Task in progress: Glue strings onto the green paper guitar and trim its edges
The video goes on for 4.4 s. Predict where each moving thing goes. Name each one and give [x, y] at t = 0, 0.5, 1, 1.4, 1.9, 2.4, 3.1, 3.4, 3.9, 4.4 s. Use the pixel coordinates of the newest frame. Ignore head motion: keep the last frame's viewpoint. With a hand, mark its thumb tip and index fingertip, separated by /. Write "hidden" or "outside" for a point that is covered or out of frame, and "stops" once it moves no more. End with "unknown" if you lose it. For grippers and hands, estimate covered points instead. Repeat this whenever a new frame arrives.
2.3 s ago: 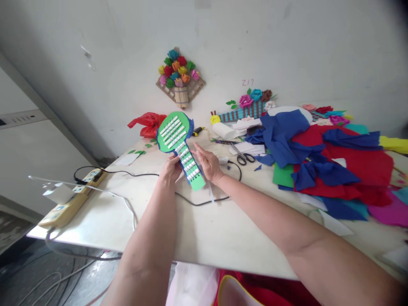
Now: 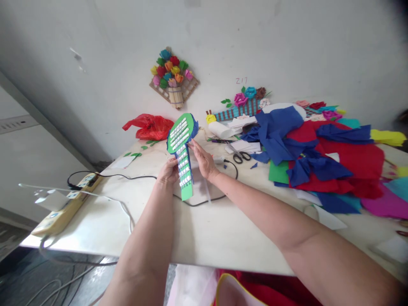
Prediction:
green paper guitar with blue edging: [181, 145] [181, 145] [172, 146] [166, 145] [160, 143] [159, 137] [161, 137] [161, 134] [155, 140] [160, 143]
white hot glue gun: [207, 187] [207, 187] [207, 187] [207, 187] [207, 187] [207, 187] [207, 187] [207, 187] [207, 187] [203, 162]
left hand: [183, 159]/[182, 157] [183, 159]/[181, 157] [176, 157]/[173, 153] [174, 156]/[170, 152] [172, 154]/[168, 148] [168, 155]/[171, 145] [177, 158]/[182, 144] [178, 157]/[182, 144] [174, 157]/[174, 143] [176, 159]/[175, 147]
right hand: [195, 147]/[190, 139] [198, 145]/[193, 138] [191, 152]/[184, 144] [192, 149]/[188, 148] [193, 168]/[189, 165] [194, 166]/[190, 161] [192, 164]/[189, 159] [192, 165]/[189, 159] [204, 153]/[202, 152] [211, 163]/[212, 157]

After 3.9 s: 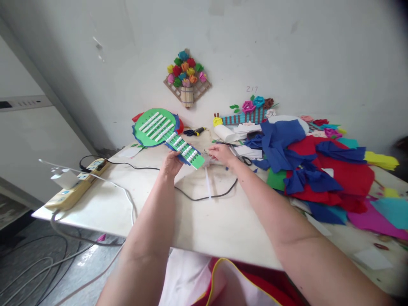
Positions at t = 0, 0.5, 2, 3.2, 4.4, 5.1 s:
green paper guitar with blue edging: [165, 134] [169, 138] [181, 139] [175, 136] stops
white hot glue gun: [209, 162] [209, 160] [213, 151] [216, 147] [212, 148] [211, 148]
left hand: [181, 153]/[182, 140] [182, 155]/[182, 144] [188, 160]/[189, 152] [184, 159]/[185, 147] [187, 161]/[188, 153] [185, 160]/[188, 152]
right hand: [209, 153]/[206, 151] [213, 163]/[215, 158] [207, 164]/[207, 157] [205, 158]/[209, 155] [203, 161]/[205, 156] [203, 157]/[205, 155]

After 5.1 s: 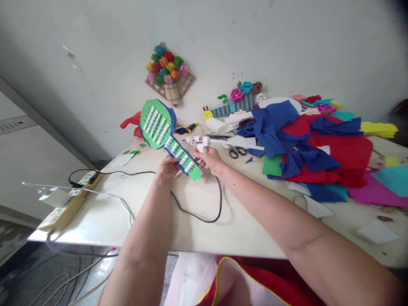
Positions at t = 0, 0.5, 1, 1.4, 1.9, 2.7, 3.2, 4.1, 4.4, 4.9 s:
white hot glue gun: [201, 144] [209, 140] [208, 141] stops
right hand: [194, 154]/[196, 152] [203, 149]/[207, 153] [201, 152]/[207, 155] [201, 153]/[206, 155] [199, 153]/[205, 154] [199, 153]/[205, 152] [201, 154]/[208, 154] [200, 154]/[203, 152] stops

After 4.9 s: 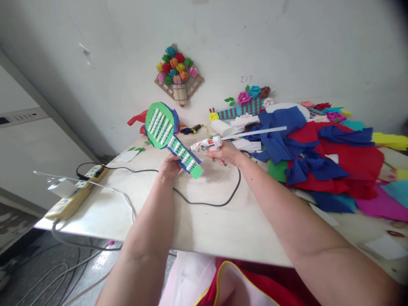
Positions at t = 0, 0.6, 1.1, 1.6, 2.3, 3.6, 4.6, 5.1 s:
green paper guitar with blue edging: [168, 137] [164, 138] [163, 138] [165, 137] [164, 137] [162, 137] stops
right hand: [204, 154]/[207, 155] [207, 156]/[211, 156] [208, 158]/[213, 157] [205, 157]/[211, 155] [207, 156]/[215, 156] stops

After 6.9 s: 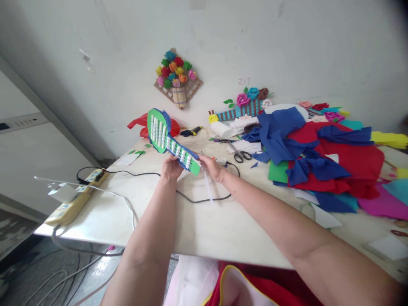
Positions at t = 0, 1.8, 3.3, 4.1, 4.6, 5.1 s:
green paper guitar with blue edging: [166, 140] [170, 143] [174, 141] [174, 141] [171, 141] [178, 139]
left hand: [178, 158]/[177, 146] [180, 158]/[181, 147] [181, 161]/[182, 153] [181, 161]/[182, 153] [180, 161]/[181, 154] [183, 163]/[185, 155]
right hand: [198, 155]/[184, 155] [198, 152]/[185, 149] [199, 153]/[189, 146] [195, 157]/[185, 151] [200, 158]/[187, 154] [198, 155]/[187, 147]

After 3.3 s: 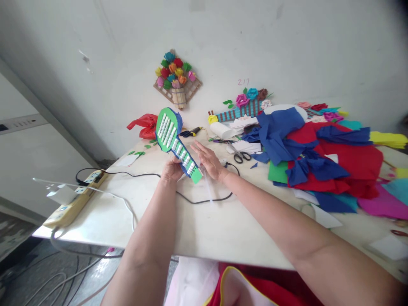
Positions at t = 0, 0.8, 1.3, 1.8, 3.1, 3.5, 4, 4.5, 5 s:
green paper guitar with blue edging: [173, 142] [174, 142] [171, 142] [178, 140] [166, 143] [165, 145] [160, 146] [165, 144] [167, 141]
left hand: [181, 162]/[182, 154] [181, 162]/[182, 154] [179, 162]/[181, 155] [183, 164]/[185, 155] [176, 161]/[176, 152] [175, 160]/[176, 151] [175, 158]/[173, 150] [181, 159]/[180, 152] [186, 159]/[184, 153]
right hand: [199, 154]/[188, 147] [195, 157]/[185, 151] [200, 158]/[187, 154] [198, 155]/[187, 148] [194, 165]/[183, 156] [194, 168]/[184, 158] [198, 158]/[195, 144] [192, 162]/[195, 147] [196, 159]/[196, 150]

